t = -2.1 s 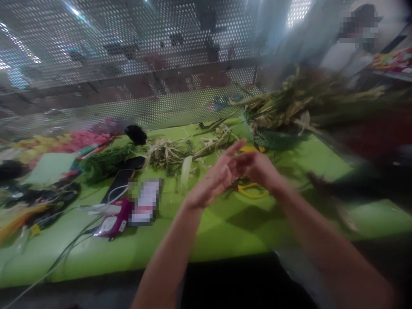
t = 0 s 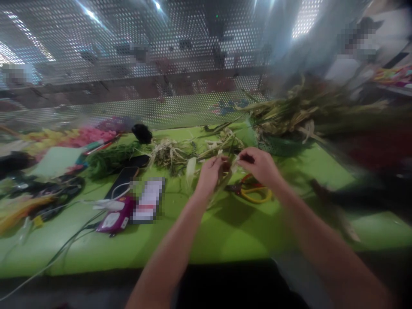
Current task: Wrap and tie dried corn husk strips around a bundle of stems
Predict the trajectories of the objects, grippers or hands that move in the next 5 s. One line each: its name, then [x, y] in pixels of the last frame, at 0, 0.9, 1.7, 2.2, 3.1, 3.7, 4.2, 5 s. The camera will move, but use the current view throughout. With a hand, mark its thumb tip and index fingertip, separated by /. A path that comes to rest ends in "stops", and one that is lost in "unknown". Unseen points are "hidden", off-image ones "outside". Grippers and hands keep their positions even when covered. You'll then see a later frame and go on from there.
pale corn husk bundle: [227, 165] [234, 167] [232, 169] [233, 161] [239, 160] [244, 161] [239, 158] [242, 165]
single pale corn husk strip: [191, 171] [191, 171] [191, 171] [191, 171] [191, 171] [191, 171] [191, 171] [198, 156]
left hand: [206, 159]/[210, 161] [216, 165]/[217, 170] [212, 168]/[213, 175] [217, 175]/[220, 172] [216, 173]/[219, 172] [216, 175]/[219, 166] [225, 167]/[227, 172] [181, 145]/[187, 145]
right hand: [220, 163]/[221, 163] [218, 161]/[219, 159] [216, 164]/[218, 164] [221, 158]/[221, 155] [229, 150]/[233, 148] [233, 147]/[237, 145] [230, 149]/[233, 148] [234, 148]/[237, 146]

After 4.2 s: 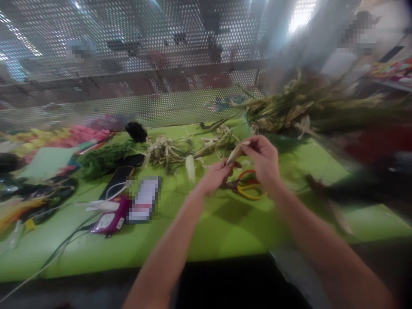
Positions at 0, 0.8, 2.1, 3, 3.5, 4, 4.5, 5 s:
pale corn husk bundle: [235, 154] [238, 162] [226, 148] [215, 150] [213, 154] [229, 155] [233, 157] [180, 150]
single pale corn husk strip: [190, 168] [193, 154] [179, 165] stops
left hand: [221, 164]/[223, 170] [176, 143]/[182, 142] [201, 162]/[201, 170] [195, 163]/[196, 171] [196, 163]/[195, 171] [206, 168]/[205, 176] [207, 171]/[205, 180] [167, 154]/[167, 162]
right hand: [225, 146]/[228, 144] [229, 145]/[233, 143] [226, 145]/[228, 136] [216, 152]/[216, 153] [236, 142]/[217, 164] [200, 167]/[203, 170] [203, 164]/[206, 168] [236, 166]/[236, 166]

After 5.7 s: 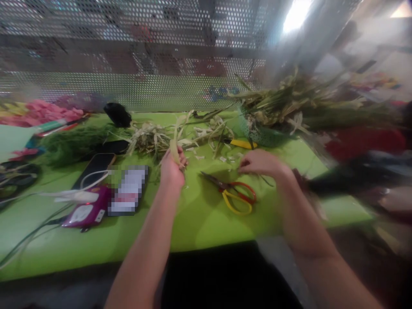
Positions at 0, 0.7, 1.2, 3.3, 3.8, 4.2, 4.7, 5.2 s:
pale corn husk bundle: [176, 144] [206, 151] [215, 156] [214, 154] [218, 151] [216, 158] [209, 153] [209, 158]
left hand: [161, 145]/[161, 152] [179, 156]/[180, 163] [192, 161]/[190, 169] [200, 154]/[196, 158] [193, 156]/[194, 166] [198, 160]/[199, 170] [186, 156]/[188, 163] unknown
right hand: [223, 172]/[226, 174] [216, 150]/[213, 150] [203, 156]/[204, 160] [213, 148]/[214, 146] [216, 145]/[216, 142] [199, 158]/[199, 164] [204, 155]/[200, 151] [196, 163]/[195, 159]

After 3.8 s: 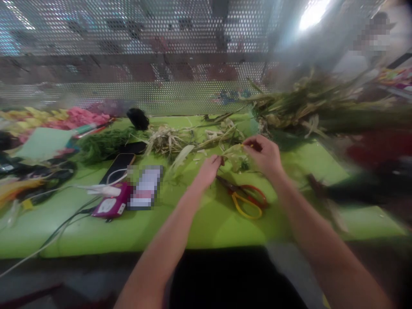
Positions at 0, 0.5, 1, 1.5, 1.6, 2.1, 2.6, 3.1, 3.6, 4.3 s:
pale corn husk bundle: [229, 154] [226, 160] [219, 156] [220, 161] [221, 159] [222, 157] [238, 182] [214, 142] [229, 158] [225, 147]
right hand: [227, 148]/[227, 145] [210, 159]/[209, 166] [214, 157]/[211, 153] [207, 165]/[205, 161] [211, 162]/[208, 162] [221, 159]/[221, 159] [225, 149]/[226, 150] [208, 164]/[209, 165] [222, 149]/[219, 149] [207, 162]/[205, 163]

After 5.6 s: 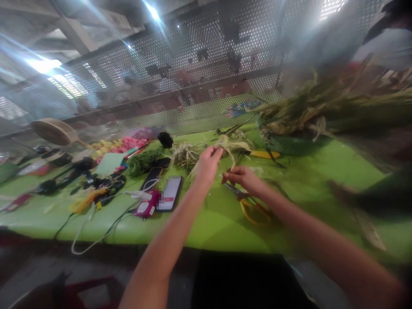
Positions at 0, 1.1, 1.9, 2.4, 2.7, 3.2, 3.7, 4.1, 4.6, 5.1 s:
pale corn husk bundle: [225, 149] [230, 147] [234, 167] [234, 159] [233, 155] [226, 152] [230, 160] [231, 161] [228, 163] [239, 163]
left hand: [204, 150]/[206, 154] [205, 158]/[205, 162] [213, 172]/[214, 176] [206, 158]/[205, 162] [205, 152]/[207, 155] [201, 157]/[200, 161] [213, 164]/[212, 168] [212, 165]/[213, 169] [211, 165]/[211, 171] [210, 171]/[211, 169]
right hand: [205, 175]/[205, 184] [211, 173]/[212, 166] [222, 162]/[220, 165] [211, 170]/[209, 172] [206, 177]/[202, 179] [231, 153]/[230, 148] [215, 166]/[219, 162] [220, 166]/[212, 161] [218, 167]/[212, 161] [219, 168]/[215, 168]

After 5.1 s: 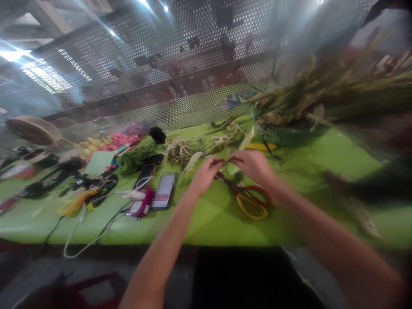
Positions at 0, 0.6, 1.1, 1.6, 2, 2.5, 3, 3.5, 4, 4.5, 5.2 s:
pale corn husk bundle: [234, 155] [233, 159] [233, 161] [227, 168] [222, 163] [223, 165] [220, 166] [218, 166] [224, 169] [221, 169] [225, 167]
left hand: [205, 165]/[207, 163] [204, 174]/[212, 173] [208, 172]/[211, 174] [207, 170]/[207, 173] [204, 170]/[202, 168] [207, 173]/[212, 172] [205, 170]/[208, 170] [206, 175]/[208, 171] [205, 171]/[208, 167] stops
right hand: [214, 161]/[210, 162] [216, 168]/[210, 170] [215, 169]/[210, 170] [213, 170]/[206, 166] [217, 167]/[216, 170] [210, 167]/[210, 168] [211, 165]/[213, 166] [211, 172]/[207, 168] [213, 171]/[209, 170] [207, 170]/[205, 165] [217, 164]/[214, 161]

